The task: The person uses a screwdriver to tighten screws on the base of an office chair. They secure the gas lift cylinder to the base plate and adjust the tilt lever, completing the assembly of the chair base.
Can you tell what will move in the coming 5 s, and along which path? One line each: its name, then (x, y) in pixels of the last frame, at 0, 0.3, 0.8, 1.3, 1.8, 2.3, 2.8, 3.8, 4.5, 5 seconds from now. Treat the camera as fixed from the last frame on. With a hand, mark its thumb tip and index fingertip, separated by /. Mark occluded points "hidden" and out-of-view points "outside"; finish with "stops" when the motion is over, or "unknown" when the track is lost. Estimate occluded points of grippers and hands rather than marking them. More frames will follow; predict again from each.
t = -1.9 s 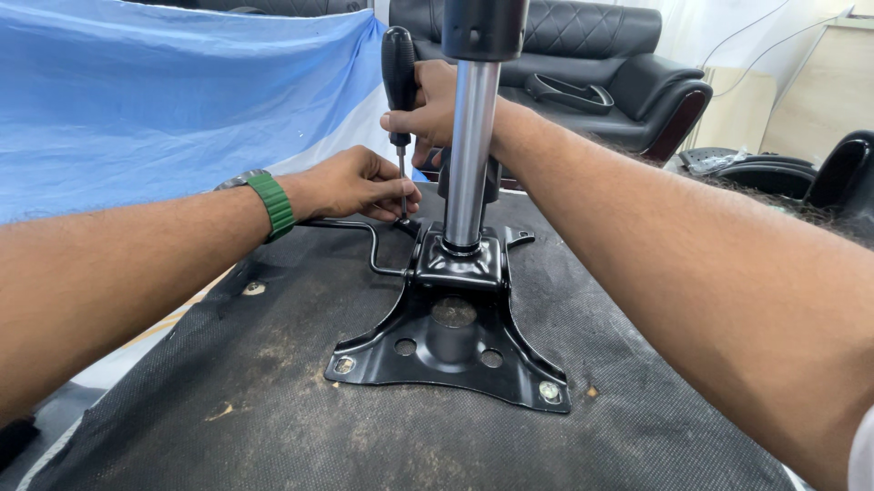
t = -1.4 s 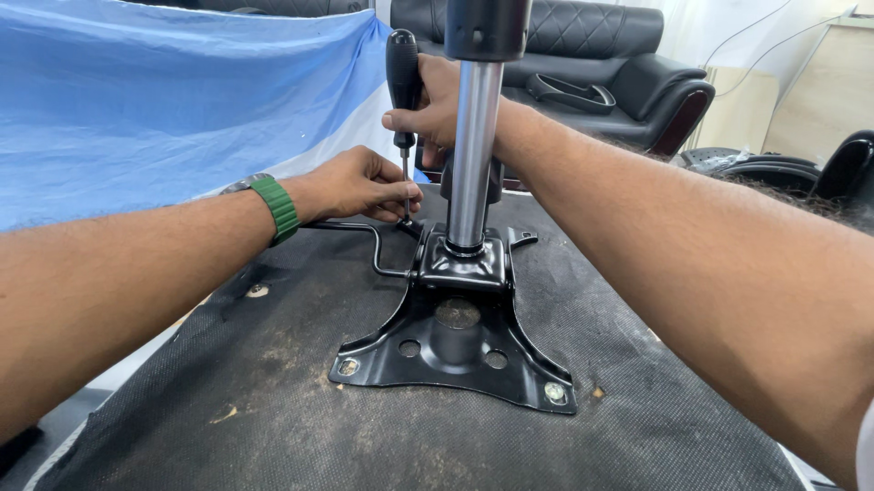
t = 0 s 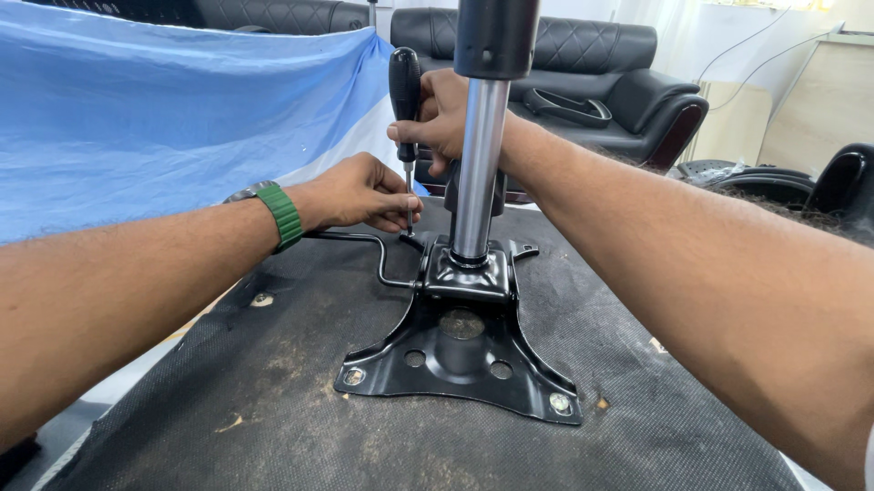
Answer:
right hand: (393, 130)/(410, 114) (396, 131)/(417, 105) (384, 127)/(421, 95) (409, 118)/(411, 39) (404, 117)/(408, 43) (395, 116)/(419, 64) (395, 120)/(412, 106) (392, 142)/(414, 127) (393, 146)/(415, 141) (392, 145)/(414, 140)

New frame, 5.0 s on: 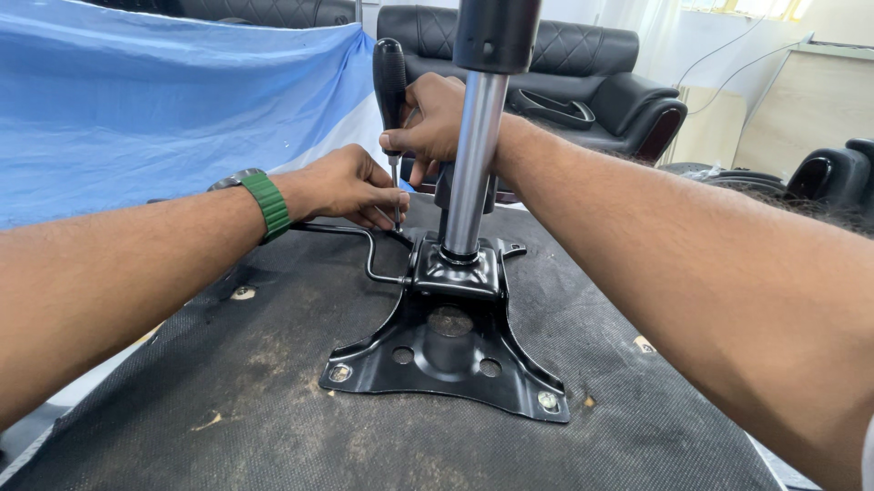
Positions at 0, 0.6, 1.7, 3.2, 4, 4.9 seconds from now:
black-handled screwdriver: (391, 117) (391, 117) (403, 108) (423, 128) (437, 127) (446, 128)
left hand: (406, 199)/(399, 214) (407, 198)/(398, 214) (401, 226)/(386, 223) (388, 244)/(387, 229) (386, 228)/(389, 225) (387, 227)/(389, 221)
right hand: (383, 139)/(405, 134) (380, 139)/(400, 133) (391, 122)/(410, 118) (410, 142)/(431, 145) (426, 136)/(436, 160) (438, 126)/(442, 164)

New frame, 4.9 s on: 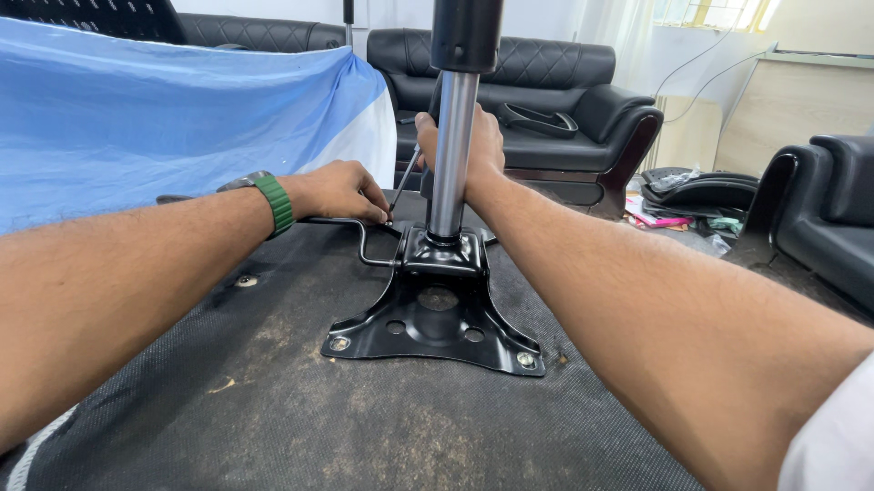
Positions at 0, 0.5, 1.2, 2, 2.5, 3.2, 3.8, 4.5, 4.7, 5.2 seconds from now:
black-handled screwdriver: (430, 120) (485, 112) (539, 182) (518, 176) (529, 179) stops
left hand: (380, 218)/(381, 214) (371, 203)/(386, 203) (460, 106)/(489, 154) (461, 120)/(469, 148) (452, 103)/(485, 150) (462, 126)/(476, 138) (490, 140)/(488, 150) (489, 108)/(484, 153) (492, 112)/(492, 147) (494, 109)/(490, 145)
right hand: (423, 118)/(428, 153) (468, 108)/(470, 130) (509, 162)/(507, 169) (487, 153)/(485, 154) (502, 155)/(487, 159) (489, 155)/(488, 157) (491, 158)/(491, 162) (495, 155)/(486, 161) stops

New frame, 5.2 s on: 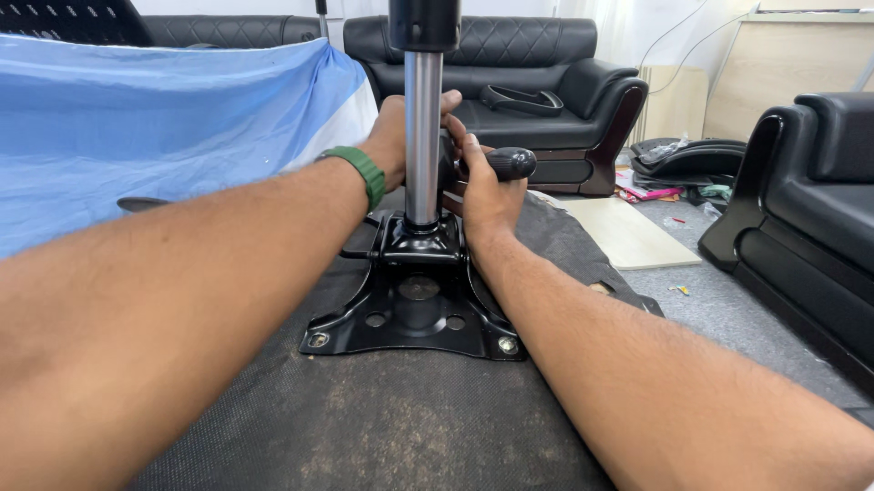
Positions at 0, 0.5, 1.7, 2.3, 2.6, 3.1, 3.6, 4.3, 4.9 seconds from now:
black-handled screwdriver: (503, 162) (502, 162) (497, 156) (486, 159) (472, 160) (459, 160) (469, 162) (461, 152) (470, 149)
left hand: (462, 90)/(460, 128) (454, 92)/(460, 129) (472, 119)/(450, 150) (444, 151)/(421, 148) (452, 153)/(410, 149) (438, 150)/(437, 151) (440, 151)/(425, 160) (434, 147)/(413, 153) (417, 148)/(413, 149)
right hand: (469, 137)/(462, 144) (467, 137)/(460, 144) (464, 139)/(455, 146) (447, 158)/(443, 141) (431, 174)/(430, 152) (429, 172)/(439, 157) (432, 168)/(441, 150) (437, 163)/(442, 149) (438, 157)/(438, 134)

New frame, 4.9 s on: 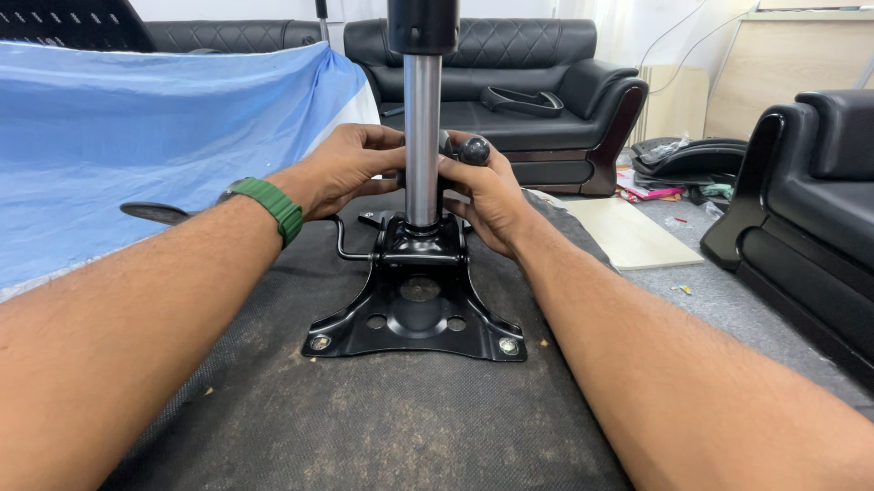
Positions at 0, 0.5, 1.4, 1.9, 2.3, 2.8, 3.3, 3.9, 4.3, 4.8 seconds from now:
black-handled screwdriver: (470, 151) (465, 155) (487, 143) (467, 141) (481, 154) (481, 157) (485, 162) (501, 162) stops
left hand: (416, 151)/(413, 152) (401, 143)/(417, 146) (410, 157)/(414, 144) (420, 155)/(413, 156) (409, 153)/(417, 151) (418, 165)/(432, 158) (441, 173)/(411, 165) (464, 161)/(454, 156) (467, 142)/(449, 151) (412, 77)/(461, 135)
right hand: (437, 159)/(438, 137) (425, 165)/(443, 137) (432, 158)/(456, 144) (443, 154)/(457, 141) (428, 150)/(463, 148) (442, 140)/(466, 159) (454, 145)/(471, 159) (474, 141)/(487, 159) (473, 134)/(479, 154) (479, 134)/(482, 155)

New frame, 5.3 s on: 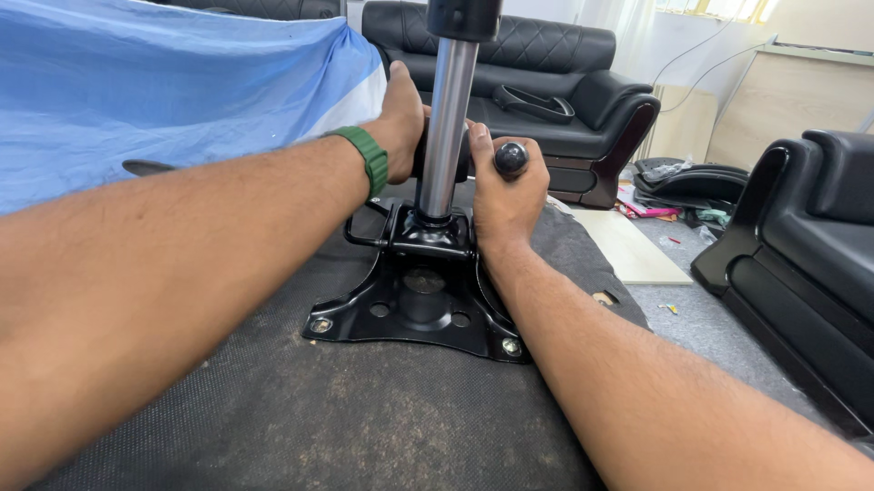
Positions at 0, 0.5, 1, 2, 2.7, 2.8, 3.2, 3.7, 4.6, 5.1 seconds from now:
black-handled screwdriver: (509, 160) (517, 161) (512, 158) (504, 159) (500, 154) (501, 153) (509, 149) (490, 147) (490, 128) (462, 99)
left hand: (400, 60)/(460, 121) (418, 44)/(479, 135) (415, 51)/(470, 126) (441, 74)/(454, 114) (434, 63)/(457, 123) (427, 77)/(455, 125) (457, 94)/(455, 115) (403, 68)/(458, 131) (388, 60)/(469, 121) (374, 68)/(428, 127)
right hand: (478, 132)/(487, 155) (489, 131)/(491, 146) (484, 130)/(486, 153) (473, 131)/(479, 152) (466, 129)/(476, 147) (468, 125)/(475, 143) (482, 123)/(490, 137) (455, 126)/(476, 126) (458, 134)/(453, 109) (419, 94)/(446, 113)

